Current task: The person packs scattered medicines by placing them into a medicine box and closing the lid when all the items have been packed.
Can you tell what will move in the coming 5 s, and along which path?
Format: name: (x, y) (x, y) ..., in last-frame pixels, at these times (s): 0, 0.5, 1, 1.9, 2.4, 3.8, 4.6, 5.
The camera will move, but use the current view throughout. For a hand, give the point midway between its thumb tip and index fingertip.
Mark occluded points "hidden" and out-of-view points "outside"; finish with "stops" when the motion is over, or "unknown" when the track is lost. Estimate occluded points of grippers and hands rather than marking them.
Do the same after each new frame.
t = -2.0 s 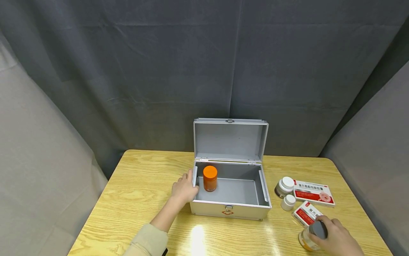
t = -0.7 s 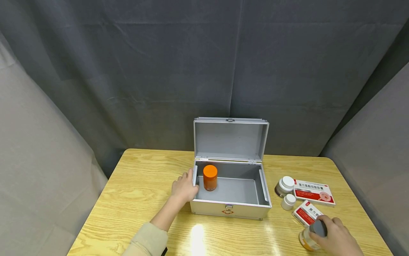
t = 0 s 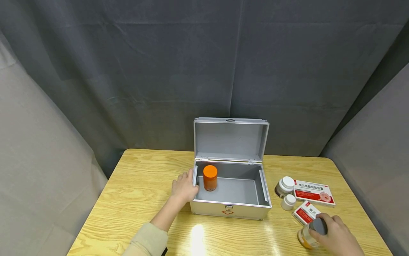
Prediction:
clear pill bottle with gray cap: (312, 234) (310, 227) (309, 219) (303, 200) (295, 192) (256, 181) (236, 183) (229, 185)
right hand: (315, 222) (315, 215) (314, 207) (308, 191) (300, 184) (261, 173) (242, 176) (234, 178)

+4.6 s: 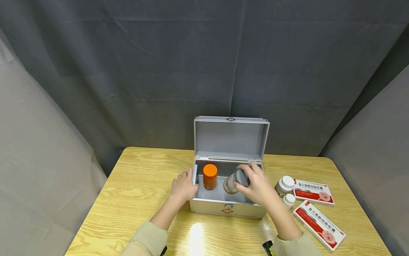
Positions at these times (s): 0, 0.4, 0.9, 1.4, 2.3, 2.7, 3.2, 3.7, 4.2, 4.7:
clear pill bottle with gray cap: (236, 182) (229, 184) (221, 186) (216, 187) (212, 187) stops
right hand: (242, 175) (234, 177) (226, 179) (219, 180) (213, 184) stops

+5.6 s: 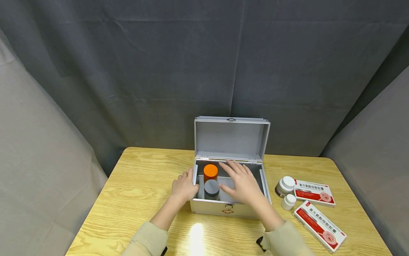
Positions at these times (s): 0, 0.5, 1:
right hand: (225, 173) (244, 170) (266, 170)

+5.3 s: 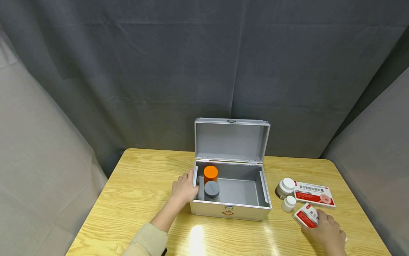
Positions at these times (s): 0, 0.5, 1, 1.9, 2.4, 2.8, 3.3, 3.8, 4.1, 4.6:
red and white medicine carton: (320, 228) (321, 229) (324, 228) (331, 218) (331, 212) (328, 205) (318, 195) (303, 188) (293, 184) (279, 177)
right hand: (311, 217) (313, 219) (316, 217) (325, 207) (325, 202) (321, 195) (312, 189) (297, 182) (288, 179) (274, 174)

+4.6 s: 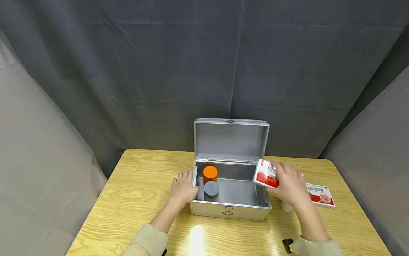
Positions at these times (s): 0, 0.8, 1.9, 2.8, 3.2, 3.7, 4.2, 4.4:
red and white medicine carton: (278, 177) (256, 176) (243, 177) (241, 180) (241, 183) (240, 185) stops
right hand: (273, 174) (252, 173) (240, 176) (238, 179) (239, 183) (238, 185) stops

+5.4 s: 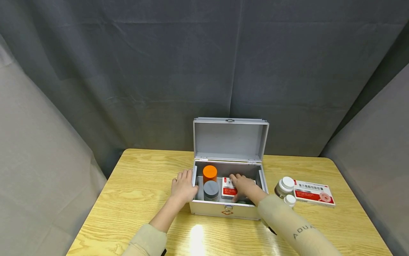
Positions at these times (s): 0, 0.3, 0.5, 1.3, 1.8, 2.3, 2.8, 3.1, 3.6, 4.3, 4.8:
right hand: (237, 189) (237, 189) (237, 188) (238, 183) (239, 182) (242, 179) (250, 173) (257, 170) (276, 165) (298, 166) (305, 177)

